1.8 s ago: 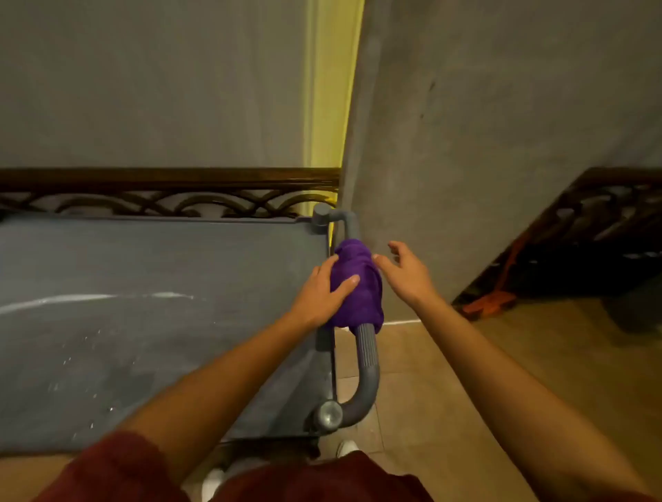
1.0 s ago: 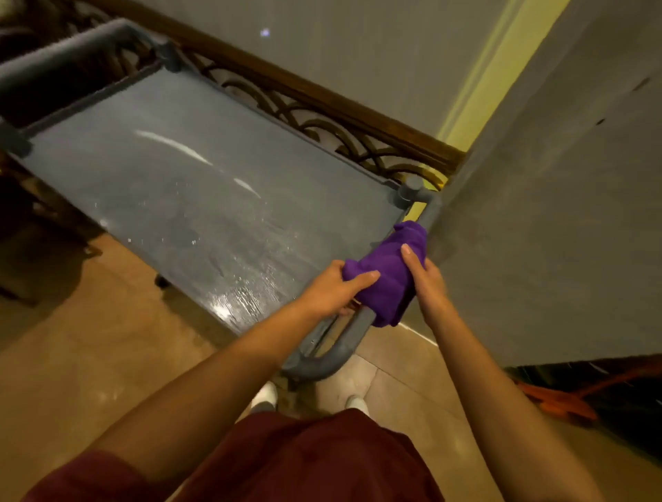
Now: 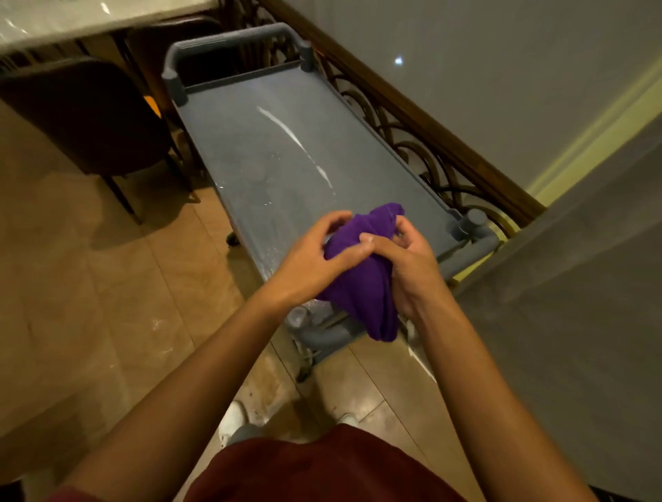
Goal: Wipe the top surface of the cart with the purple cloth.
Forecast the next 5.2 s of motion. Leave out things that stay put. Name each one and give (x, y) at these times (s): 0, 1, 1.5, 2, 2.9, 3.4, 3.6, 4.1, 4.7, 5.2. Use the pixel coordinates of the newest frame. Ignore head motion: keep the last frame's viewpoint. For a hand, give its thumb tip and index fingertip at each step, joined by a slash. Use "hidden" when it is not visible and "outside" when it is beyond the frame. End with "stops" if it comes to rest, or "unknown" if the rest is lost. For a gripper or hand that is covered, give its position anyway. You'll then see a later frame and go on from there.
purple cloth: (365, 273) (256, 165) (287, 160) (241, 147) (312, 168) (338, 190) (341, 190) (330, 168) (317, 144) (317, 122)
left hand: (369, 241)/(356, 213) (263, 142)/(272, 132) (284, 138)/(289, 139) (265, 111)/(264, 116) (280, 142)/(289, 140) (234, 138)/(247, 121) (230, 137)/(244, 119) (231, 137)/(244, 120) (208, 128)/(224, 109) (206, 124)/(225, 106)
right hand: (359, 242)/(366, 222) (253, 145)/(280, 152) (292, 153)/(305, 155) (252, 140)/(271, 156) (312, 171)/(331, 176) (324, 179)/(354, 204) (322, 183)/(350, 205) (314, 166)/(332, 166) (300, 144)/(317, 146) (308, 128)/(324, 126)

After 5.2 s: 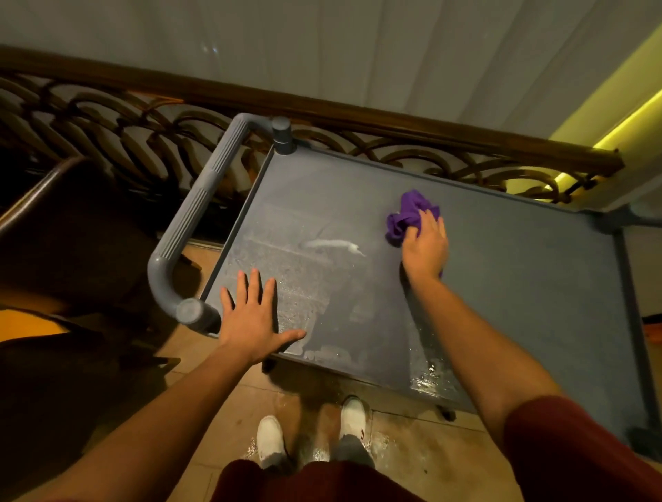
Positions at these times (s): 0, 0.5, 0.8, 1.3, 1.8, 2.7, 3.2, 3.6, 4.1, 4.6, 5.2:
purple cloth: (413, 216) (308, 232) (342, 192) (298, 268) (288, 199) (330, 329) (317, 307) (307, 311) (397, 343) (361, 313) (434, 313)
left hand: (304, 327)/(269, 275) (299, 325)/(251, 280) (292, 331)/(248, 290) (285, 337)/(247, 303) (290, 338)/(232, 320) (305, 360)/(234, 322) (303, 369)/(235, 322) (304, 366)/(234, 322) (308, 366)/(242, 324) (334, 354)/(288, 330) (389, 353)/(337, 332)
right hand: (413, 230)/(420, 214) (310, 252)/(299, 235) (356, 206)/(349, 195) (312, 275)/(300, 266) (301, 206)/(296, 186) (350, 328)/(334, 335) (317, 294)/(316, 281) (306, 341)/(296, 317) (402, 368)/(394, 345) (362, 339)/(357, 317) (441, 318)/(435, 293)

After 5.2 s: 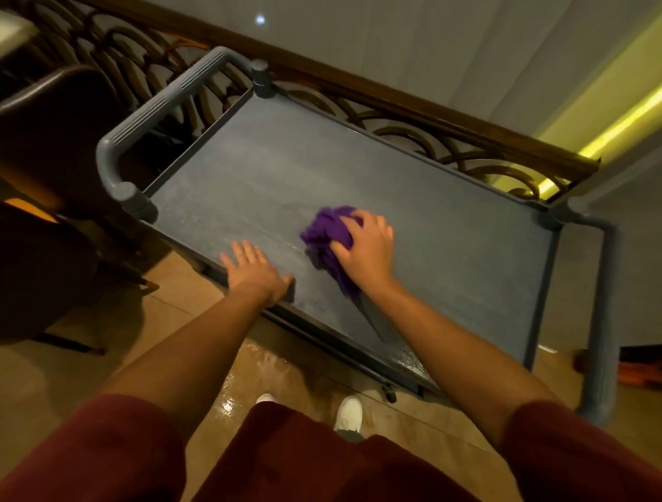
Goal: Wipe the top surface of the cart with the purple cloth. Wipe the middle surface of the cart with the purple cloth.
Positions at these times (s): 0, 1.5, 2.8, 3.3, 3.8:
purple cloth: (332, 240) (432, 330) (316, 447) (330, 373) (335, 350)
left hand: (292, 273)/(253, 247) (355, 291)/(332, 280) (335, 429)/(341, 402) (339, 355)/(346, 351) (345, 336)/(351, 335)
right hand: (335, 244)/(340, 225) (431, 333)/(441, 313) (318, 427)/(339, 406) (330, 362)/(343, 352) (333, 338)/(343, 327)

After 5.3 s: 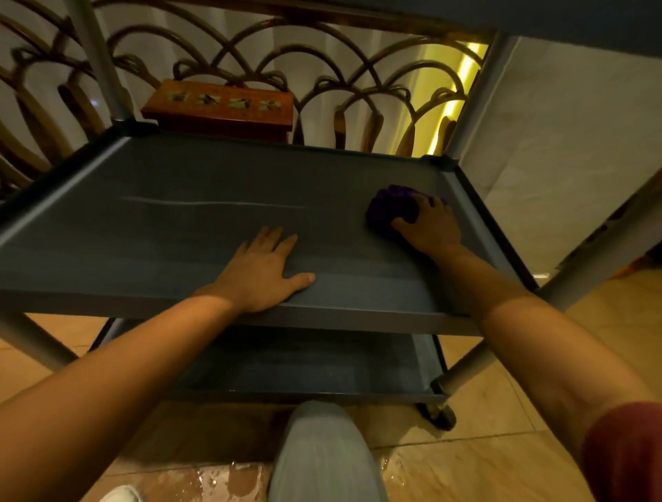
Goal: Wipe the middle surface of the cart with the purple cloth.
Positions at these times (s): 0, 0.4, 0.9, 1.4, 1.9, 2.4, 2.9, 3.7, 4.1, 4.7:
purple cloth: (396, 210) (370, 256) (387, 219) (294, 203) (360, 186) (263, 175) (195, 183) (96, 184) (118, 203) (172, 256)
left hand: (311, 272)/(293, 231) (308, 271)/(294, 239) (257, 270)/(242, 234) (257, 268)/(242, 235) (201, 258)/(168, 231) (171, 247)/(138, 227) (135, 244)/(104, 230) (70, 229)/(7, 205) (104, 274)/(52, 234) (110, 274)/(60, 232)
right hand: (394, 222)/(414, 200) (387, 270)/(380, 252) (377, 224)/(396, 203) (281, 194)/(290, 191) (344, 187)/(351, 185) (274, 174)/(281, 160) (179, 195)/(187, 176) (109, 197)/(100, 184) (80, 200)/(102, 174) (180, 259)/(166, 254)

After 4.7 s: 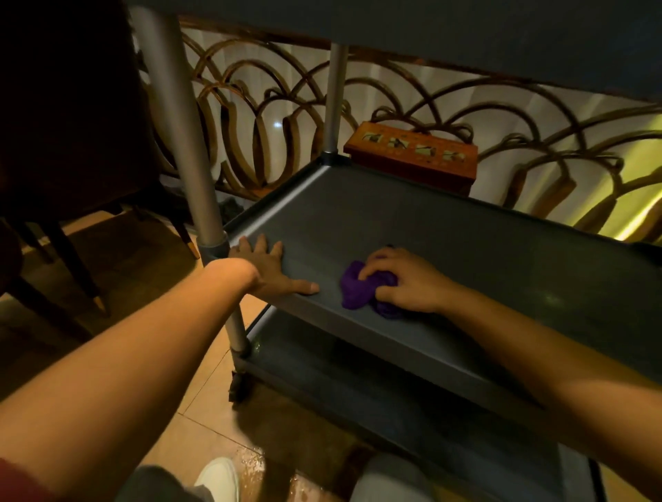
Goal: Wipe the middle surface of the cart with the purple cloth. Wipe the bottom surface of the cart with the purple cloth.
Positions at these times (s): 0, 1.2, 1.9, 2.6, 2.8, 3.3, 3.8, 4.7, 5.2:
purple cloth: (366, 287) (469, 341) (498, 332) (465, 316) (493, 340) (474, 321) (496, 357) (425, 445) (447, 436)
left hand: (320, 288)/(282, 238) (399, 317)/(372, 267) (382, 338)/(372, 288) (369, 341)/(356, 297) (372, 343)/(354, 306) (372, 339)/(354, 309) (369, 338)/(345, 311) (327, 400)/(320, 361) (347, 398)/(345, 373)
right hand: (376, 293)/(359, 283) (476, 351)/(458, 341) (510, 344)/(497, 313) (474, 325)/(470, 293) (501, 356)/(496, 322) (487, 324)/(483, 295) (525, 376)/(510, 349) (435, 451)/(434, 429) (465, 414)/(469, 404)

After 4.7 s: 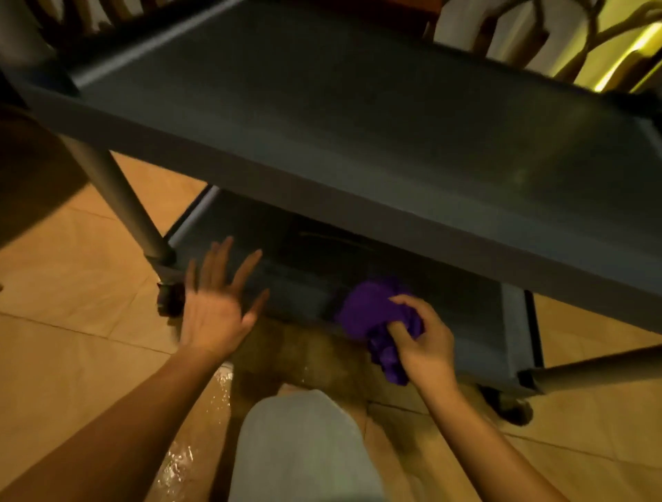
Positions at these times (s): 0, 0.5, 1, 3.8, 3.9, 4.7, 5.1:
purple cloth: (380, 321) (402, 314) (452, 285) hidden (253, 203) (242, 259) (316, 305)
left hand: (266, 290)/(254, 248) (295, 291)/(292, 267) (302, 286)/(305, 253) (248, 282)/(223, 233) (244, 284)/(220, 236) (226, 304)/(208, 244) (231, 297)/(208, 248)
right hand: (390, 326)/(389, 304) (420, 291)/(425, 282) (446, 295)/(473, 281) unknown

